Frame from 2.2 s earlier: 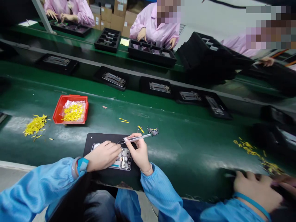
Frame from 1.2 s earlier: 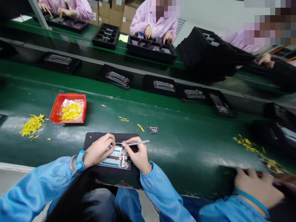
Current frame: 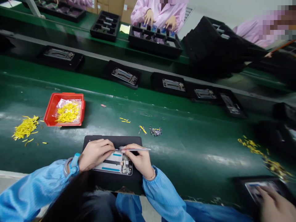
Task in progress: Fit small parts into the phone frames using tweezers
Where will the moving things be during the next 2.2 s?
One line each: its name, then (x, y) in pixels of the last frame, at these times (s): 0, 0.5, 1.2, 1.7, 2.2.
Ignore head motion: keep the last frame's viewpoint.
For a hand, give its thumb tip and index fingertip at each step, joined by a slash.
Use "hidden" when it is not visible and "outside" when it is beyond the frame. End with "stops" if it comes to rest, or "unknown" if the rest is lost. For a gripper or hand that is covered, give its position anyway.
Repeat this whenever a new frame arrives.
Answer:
silver tweezers: (136, 149) (135, 149) (136, 149) (134, 152) (137, 157)
left hand: (113, 149)/(114, 152) (107, 155)/(115, 153) (109, 156)/(115, 153) (108, 156)/(114, 154) (109, 151)/(113, 151)

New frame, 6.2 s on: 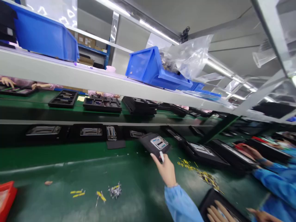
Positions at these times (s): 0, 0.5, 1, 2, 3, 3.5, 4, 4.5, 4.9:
silver tweezers: (162, 157) (138, 171) (111, 187) (86, 201) (75, 202) (69, 205) (74, 200) (51, 203) (40, 207)
black tray with phone frame: (156, 144) outside outside outside stops
small part with yellow backing: hidden hidden (101, 191) (72, 207) (61, 209) (58, 205) (60, 199) hidden hidden

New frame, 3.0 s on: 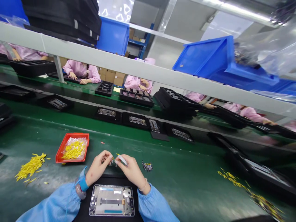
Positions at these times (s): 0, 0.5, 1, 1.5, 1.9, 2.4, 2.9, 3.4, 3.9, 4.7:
silver tweezers: (122, 160) (119, 160) (122, 158) (109, 154) (104, 153) (99, 155) (84, 140) (124, 156) (137, 179) (138, 181)
small part with yellow backing: hidden hidden hidden hidden (95, 153) (92, 153) (74, 141) (98, 169) (113, 182) (121, 187)
left hand: (113, 156)/(111, 159) (111, 158)/(113, 161) (84, 144)/(86, 145) (81, 146)/(84, 145) (92, 154)/(93, 158) (90, 153)/(93, 155) (73, 142)/(72, 142) (99, 165)/(96, 168) (112, 184)/(111, 184) (114, 185)/(117, 188)
right hand: (116, 162)/(114, 163) (114, 159)/(114, 164) (117, 156)/(117, 162) (105, 154)/(102, 158) (101, 155)/(98, 153) (99, 153)/(93, 154) (80, 144)/(79, 143) (121, 154)/(117, 159) (123, 181)/(126, 180) (132, 184)/(135, 177)

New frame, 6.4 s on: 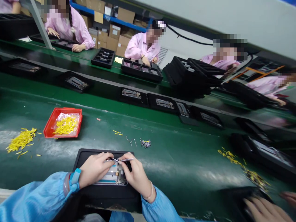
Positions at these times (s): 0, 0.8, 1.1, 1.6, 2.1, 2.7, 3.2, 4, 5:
silver tweezers: (124, 160) (149, 163) (139, 155) (151, 159) (139, 161) (133, 160) (132, 160) (135, 162) (129, 161)
left hand: (110, 163)/(114, 164) (101, 164)/(113, 163) (106, 166)/(111, 162) (110, 165)/(114, 162) (109, 162)/(112, 161) (110, 161)/(113, 162) (111, 159)/(112, 161) (112, 162)/(114, 162) (109, 159)/(109, 162)
right hand: (122, 161)/(119, 162) (134, 160)/(137, 158) (128, 156)/(133, 153) (140, 158)/(145, 155) (129, 162)/(133, 157) (126, 161)/(128, 157) (125, 161)/(127, 159) (129, 160)/(131, 160) (122, 161)/(122, 160)

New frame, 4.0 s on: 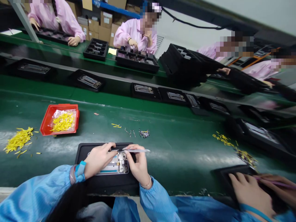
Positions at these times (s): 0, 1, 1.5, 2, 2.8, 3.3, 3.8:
silver tweezers: (136, 151) (129, 151) (130, 149) (124, 149) (126, 148) (126, 149) (126, 150)
left hand: (113, 153)/(115, 153) (110, 151)/(110, 154) (109, 150)/(111, 155) (109, 150)/(111, 155) (101, 154)/(110, 155) (103, 154)/(110, 155) (104, 157)/(111, 156)
right hand: (129, 151)/(132, 150) (122, 152)/(123, 151) (122, 152)/(124, 150) (117, 151)/(116, 150) (118, 150)/(118, 149) (119, 151)/(118, 151) (119, 152)/(117, 151)

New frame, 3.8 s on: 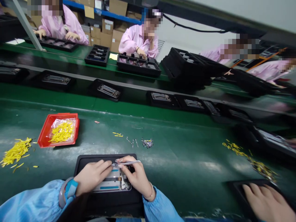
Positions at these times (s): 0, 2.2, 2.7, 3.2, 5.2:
silver tweezers: (127, 163) (157, 143) (137, 167) (146, 172) hidden
black tray with phone frame: (108, 180) (108, 180) (110, 171) (111, 176) hidden
right hand: (120, 165)/(118, 164) (155, 146)/(156, 146) (130, 173)/(138, 173) (135, 182)/(136, 170) unknown

